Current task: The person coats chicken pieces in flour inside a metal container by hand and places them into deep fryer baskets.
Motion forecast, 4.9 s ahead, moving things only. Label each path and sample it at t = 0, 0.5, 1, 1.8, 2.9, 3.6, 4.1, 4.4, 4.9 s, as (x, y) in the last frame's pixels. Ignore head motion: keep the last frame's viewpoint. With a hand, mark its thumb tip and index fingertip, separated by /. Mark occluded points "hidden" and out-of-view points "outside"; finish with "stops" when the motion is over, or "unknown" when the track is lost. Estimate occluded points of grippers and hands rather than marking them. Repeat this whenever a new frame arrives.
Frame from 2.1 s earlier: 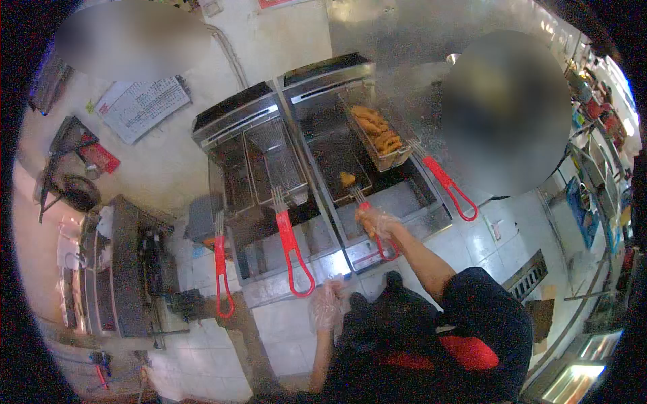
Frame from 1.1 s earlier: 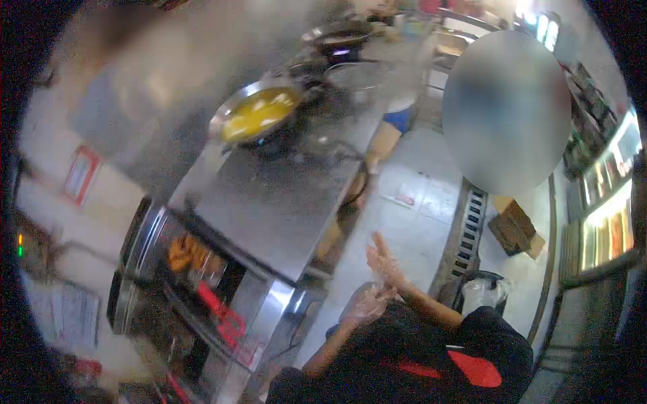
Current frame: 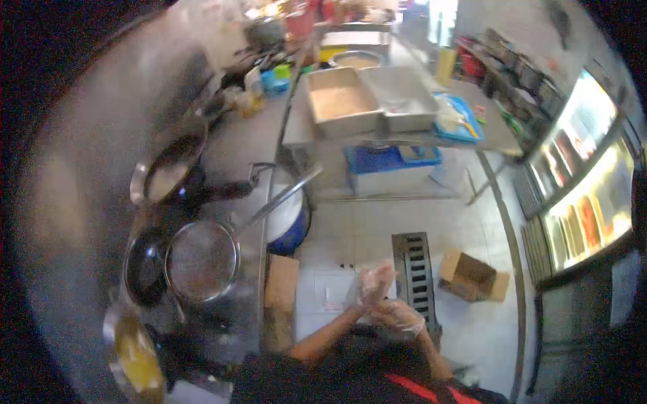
raw chicken pieces: hidden hidden (353, 118) (353, 118) (345, 109) (347, 107) (345, 100) (341, 95) (344, 114)
left hand: (387, 279)/(385, 264) (343, 168)/(358, 170) (304, 166)/(319, 163) (336, 114)/(333, 120) (339, 113)/(337, 117) (342, 117)/(342, 117) (343, 112)/(337, 117) (344, 105)/(340, 113) (346, 121)/(345, 127)
right hand: (374, 315)/(371, 317) (364, 201)/(358, 199) (347, 105)/(342, 102) (351, 112)/(353, 113) (351, 110)/(353, 113) (352, 110)/(352, 117) (352, 96)/(354, 101) (341, 97)/(342, 101) (351, 124)/(352, 129)

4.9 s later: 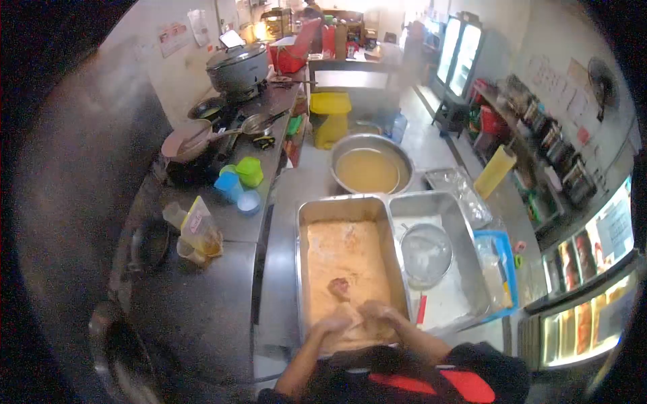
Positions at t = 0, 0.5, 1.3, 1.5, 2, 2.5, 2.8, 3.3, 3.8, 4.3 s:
raw chicken pieces: (349, 308) (340, 297) (345, 305) (345, 308) (341, 309) (346, 306) (349, 307) (344, 308) (354, 308) (353, 320)
left hand: (350, 316)/(346, 316) (346, 312)/(342, 307) (344, 315)/(339, 309) (341, 320)/(336, 317) (333, 335)/(326, 333) (334, 306)/(326, 300) (336, 308)/(328, 299) (336, 296)/(326, 290) (339, 300)/(334, 295) (337, 304)/(336, 303)
right hand: (357, 312)/(357, 314) (337, 285)/(344, 285) (356, 317)/(368, 313) (357, 323)/(366, 318) (339, 303)/(340, 298) (343, 300)/(346, 294) (359, 293)/(361, 287) (355, 296)/(356, 283) (357, 296)/(359, 290) (359, 310)/(357, 304)

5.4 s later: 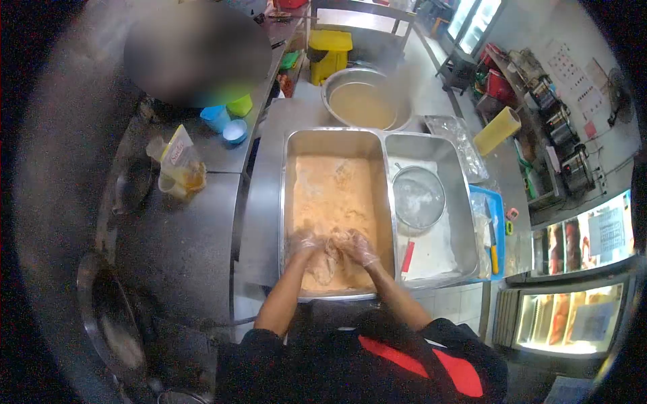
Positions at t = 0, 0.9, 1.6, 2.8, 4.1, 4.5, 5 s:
raw chicken pieces: (332, 250) (335, 240) (338, 239) (332, 252) (368, 98) (362, 131) (352, 180)
left hand: (325, 236)/(315, 234) (325, 234)/(313, 232) (325, 232)/(320, 230) (323, 244)/(321, 241) (338, 268)/(328, 250) (316, 260)/(311, 255) (320, 258)/(318, 248)
right hand: (338, 243)/(346, 235) (355, 224)/(355, 224) (353, 225)/(355, 223) (341, 240)/(345, 238) (366, 93)/(377, 101) (392, 101)/(392, 97) (349, 253)/(350, 248)

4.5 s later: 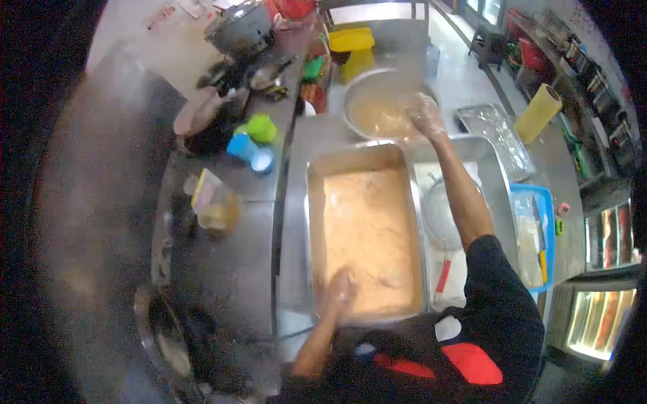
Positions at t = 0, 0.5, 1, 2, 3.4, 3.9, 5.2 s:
raw chicken pieces: (381, 147) (376, 203) (368, 259) (365, 270) (400, 103) hidden (394, 118)
left hand: (351, 281)/(346, 276) (350, 282)/(349, 273) (351, 263)/(351, 260) (366, 261)/(360, 261) (379, 282)/(366, 258) (374, 285)/(366, 270) (357, 256)/(355, 242)
right hand: (406, 110)/(405, 105) (382, 275)/(384, 269) (390, 255)/(386, 252) (360, 271)/(366, 268) (393, 101)/(400, 105) (411, 135)/(413, 131) (373, 212)/(377, 208)

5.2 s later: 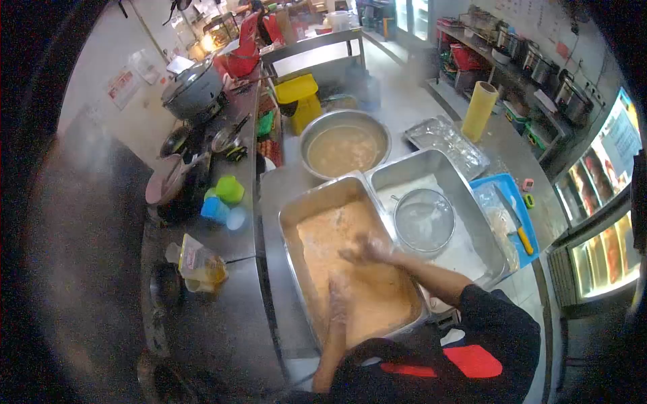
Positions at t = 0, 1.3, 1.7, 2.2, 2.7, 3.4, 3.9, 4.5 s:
round metal colander: (345, 147) (336, 149) (338, 146) (353, 136) (354, 134) (356, 132) (355, 133) (343, 92)
raw chicken pieces: (349, 154) (340, 158) (351, 158) (354, 147) (354, 147) (355, 146) (356, 146) (337, 103)
left hand: (345, 287)/(340, 275) (292, 288)/(293, 298) (295, 274)/(296, 285) (294, 273)/(293, 285) (295, 274)/(293, 280) (295, 273)/(295, 280) (298, 269)/(297, 278) (297, 275)/(290, 276)
right hand: (349, 241)/(352, 236) (362, 135)/(364, 133) (369, 134)/(371, 133) (386, 140)/(390, 141) (388, 139)/(392, 143) (393, 143)/(394, 144) (393, 143)/(394, 146) (380, 93)/(383, 93)

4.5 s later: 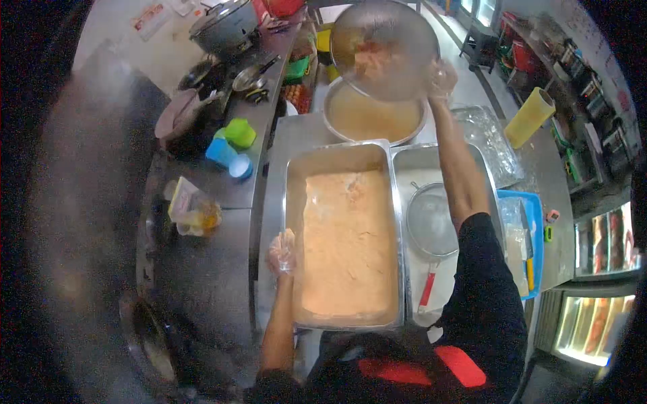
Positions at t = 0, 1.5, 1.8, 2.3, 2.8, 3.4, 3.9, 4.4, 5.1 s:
round metal colander: (385, 50) (371, 86) (372, 98) (370, 111) stops
raw chicken pieces: (376, 61) (327, 255) stops
stainless steel prep table: (404, 212) (404, 212) (404, 212) (404, 212) (402, 215) (405, 221) (407, 215) (408, 219) (409, 249)
left hand: (289, 238)/(282, 236) (279, 237)/(286, 241) (279, 239)/(285, 241) (227, 319)/(217, 311) (304, 319)/(316, 309) (303, 316)/(312, 303) (301, 317)/(311, 303) (302, 313)/(314, 300) (277, 327)/(271, 315)
right hand: (429, 62)/(431, 63) (411, 92)/(411, 87) (418, 104)/(416, 110) (544, 331)/(550, 332) (490, 300)/(483, 293) (488, 297)/(480, 291) (475, 299)/(475, 299) (475, 299)/(472, 300) (524, 307)/(520, 299)

